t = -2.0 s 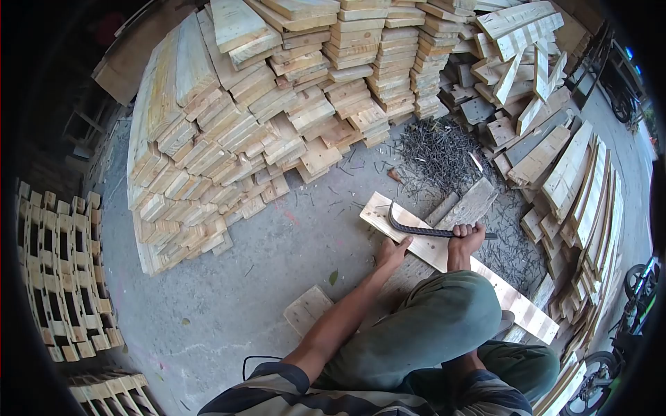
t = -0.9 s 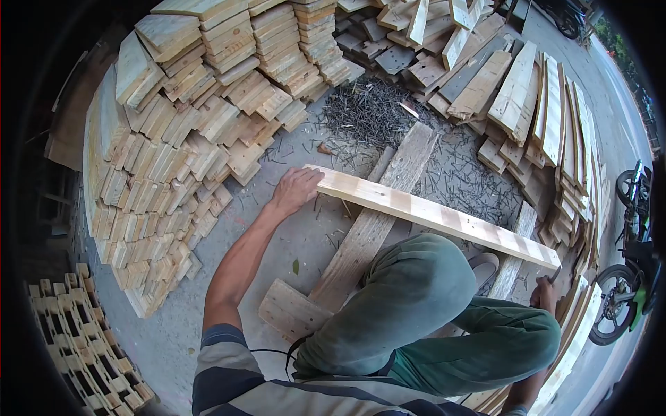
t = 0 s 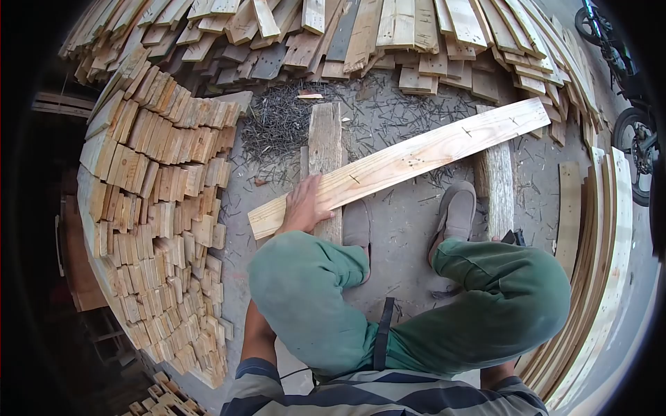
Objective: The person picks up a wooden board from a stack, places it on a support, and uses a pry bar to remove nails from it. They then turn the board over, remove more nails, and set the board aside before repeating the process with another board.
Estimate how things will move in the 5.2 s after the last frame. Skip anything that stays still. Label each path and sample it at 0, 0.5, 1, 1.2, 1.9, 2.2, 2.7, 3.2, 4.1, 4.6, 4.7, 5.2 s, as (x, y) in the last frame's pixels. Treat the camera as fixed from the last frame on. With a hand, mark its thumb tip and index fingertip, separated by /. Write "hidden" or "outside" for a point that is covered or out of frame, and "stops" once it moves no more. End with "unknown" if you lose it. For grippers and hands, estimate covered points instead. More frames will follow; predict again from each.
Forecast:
pale pinkish pine board: (401, 163) (422, 154) (436, 150) (397, 177) (310, 223) (295, 222) outside (39, 278) (88, 311) (86, 325) (83, 316) (77, 278)
left hand: (332, 215)/(318, 177) (331, 218)/(319, 175) (391, 193)/(387, 145) (363, 210)/(358, 165) (253, 246)/(257, 252) (251, 236)/(259, 238) (74, 285)/(64, 242) (198, 305)/(186, 262) (104, 308)/(115, 306) (138, 314)/(114, 310) (132, 309)/(110, 301) (111, 262)/(96, 259)
right hand: (486, 254)/(484, 265) (486, 241)/(483, 251) (498, 286)/(496, 292) (522, 329)/(524, 330) (434, 194)/(421, 164) (439, 181)/(428, 162) (429, 84)/(432, 62) (65, 299)/(73, 269) (284, 243)/(283, 229) (272, 254)/(280, 240) (278, 251)/(287, 238) (289, 234)/(295, 226)

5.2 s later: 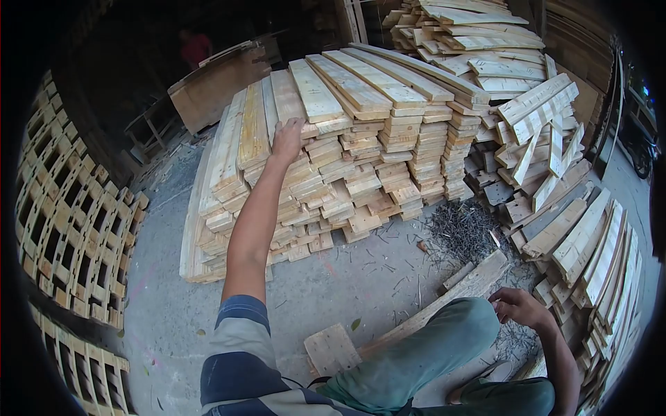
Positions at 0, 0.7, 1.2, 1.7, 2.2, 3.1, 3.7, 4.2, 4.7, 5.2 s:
yellow-stained wooden board: (253, 123) (253, 123) (253, 120) (253, 135) (268, 225) (394, 168) (556, 251) (510, 257) (506, 219) (494, 214)
left hand: (311, 140)/(304, 119) (303, 136)/(292, 110) (276, 162)/(257, 145) (277, 194)/(255, 181) (241, 209)/(256, 212) (422, 212)/(416, 204) (557, 294)/(553, 301) (519, 289)/(520, 295) (508, 212)/(508, 214) (491, 206)/(494, 210)
right hand: (495, 306)/(490, 304) (501, 308)/(498, 307) (503, 308)/(500, 306) (510, 312)/(507, 309) (497, 318)/(495, 312) (524, 296)/(531, 279) (540, 377)/(538, 383) (547, 347)/(554, 354) (541, 289)/(548, 287) (530, 283)/(538, 279)

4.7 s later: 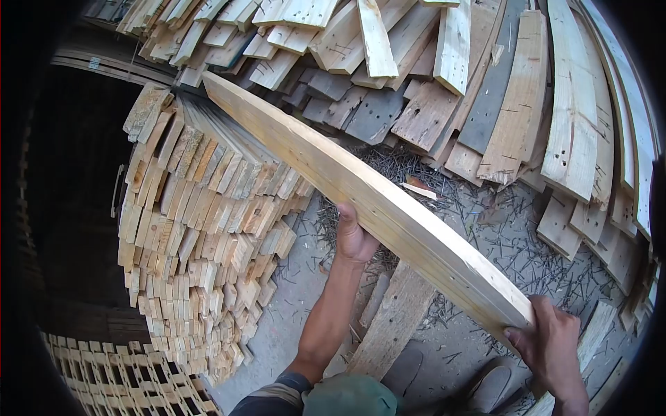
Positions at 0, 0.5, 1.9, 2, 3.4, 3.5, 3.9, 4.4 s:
yellow-stained wooden board: (375, 198) (349, 192) (217, 105) (217, 106) hidden hidden hidden hidden
left hand: (341, 211)/(374, 182) (321, 207)/(354, 184) (409, 245)/(399, 238) (410, 245)/(400, 239) (388, 259)/(388, 256) (388, 255)/(389, 251) (297, 172)/(298, 171) (248, 112)/(271, 111)
right hand: (510, 333)/(534, 314) (478, 322)/(501, 305) (247, 136)/(256, 122) (244, 140)/(250, 121) (603, 281)/(621, 245) (601, 275)/(616, 244) (595, 278)/(615, 245) (592, 275)/(609, 244)

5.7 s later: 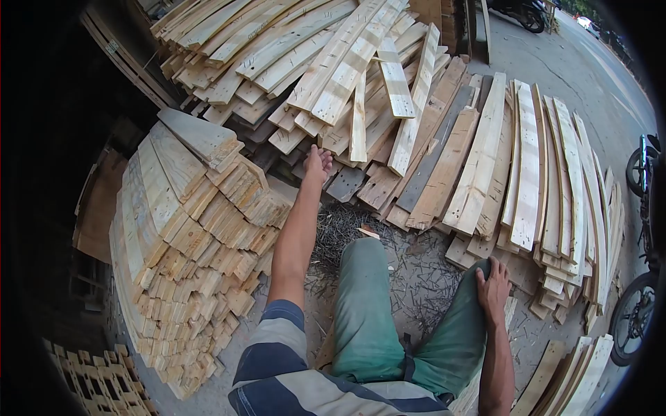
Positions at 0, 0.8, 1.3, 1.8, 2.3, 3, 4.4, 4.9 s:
pale board with brown bands and nails: (357, 59) (348, 72) (392, 103) (403, 132) (428, 158) (382, 210) (463, 278) (467, 254)
left hand: (311, 143)/(322, 149) (328, 113)/(330, 122) (376, 176)/(367, 177) (387, 185)/(377, 193) (393, 254)/(397, 255) (325, 363)/(314, 353) (337, 262)/(312, 235) (363, 275)/(360, 251)
right hand: (481, 273)/(494, 259) (477, 272)/(488, 257) (471, 267)/(483, 254) (472, 267)/(484, 256) (470, 260)/(481, 252) (394, 191)/(376, 201) (452, 274)/(446, 269) (468, 255)/(467, 247)

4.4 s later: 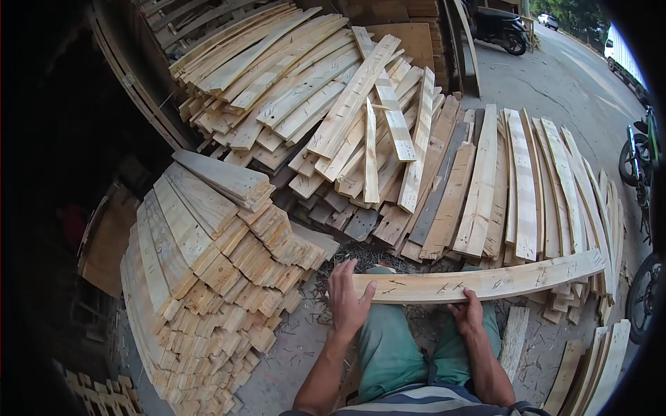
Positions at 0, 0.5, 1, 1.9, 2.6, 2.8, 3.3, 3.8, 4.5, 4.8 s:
pale board with brown bands and nails: (479, 284) (480, 263) (413, 58) (319, 141) (327, 128) (353, 137) (421, 169) (319, 134) (410, 189) (361, 125)
left hand: (371, 285)/(348, 263) (389, 298)/(387, 276) (399, 221)/(391, 220) (361, 200)/(360, 209) (364, 165)/(364, 180) (398, 172)/(395, 190) (473, 265)/(462, 269) (348, 156)/(343, 171) (451, 282)/(439, 283) (396, 199)/(384, 205)
right hand: (467, 289)/(462, 287) (479, 267)/(478, 263) (414, 231)/(405, 228) (371, 216)/(389, 220) (379, 182)/(398, 184) (412, 190)/(427, 191) (485, 277)/(490, 281) (361, 168)/(366, 171) (463, 292)/(467, 302) (413, 214)/(417, 225)

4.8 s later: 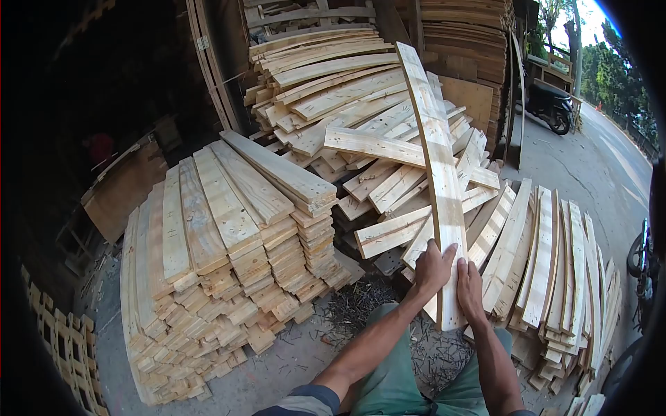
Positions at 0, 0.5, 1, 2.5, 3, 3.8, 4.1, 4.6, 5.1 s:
pale board with brown bands and nails: (441, 172) (350, 131) (362, 128) (394, 199) (393, 170) (399, 164) (393, 165) (402, 202) (383, 141)
left hand: (454, 243)/(439, 247) (368, 164)/(355, 174) (384, 158)/(375, 170) (423, 269)/(410, 275) (418, 214)/(405, 223) (420, 202)/(405, 209) (415, 211)/(409, 220) (426, 267)/(411, 271) (394, 184)/(377, 182)
right hand: (464, 260)/(461, 271) (374, 175)/(379, 181) (392, 166)/(400, 174) (434, 276)/(437, 282) (430, 222)/(431, 232) (431, 209)/(427, 223) (425, 216)/(429, 226) (436, 275)/(434, 285) (399, 175)/(398, 190)

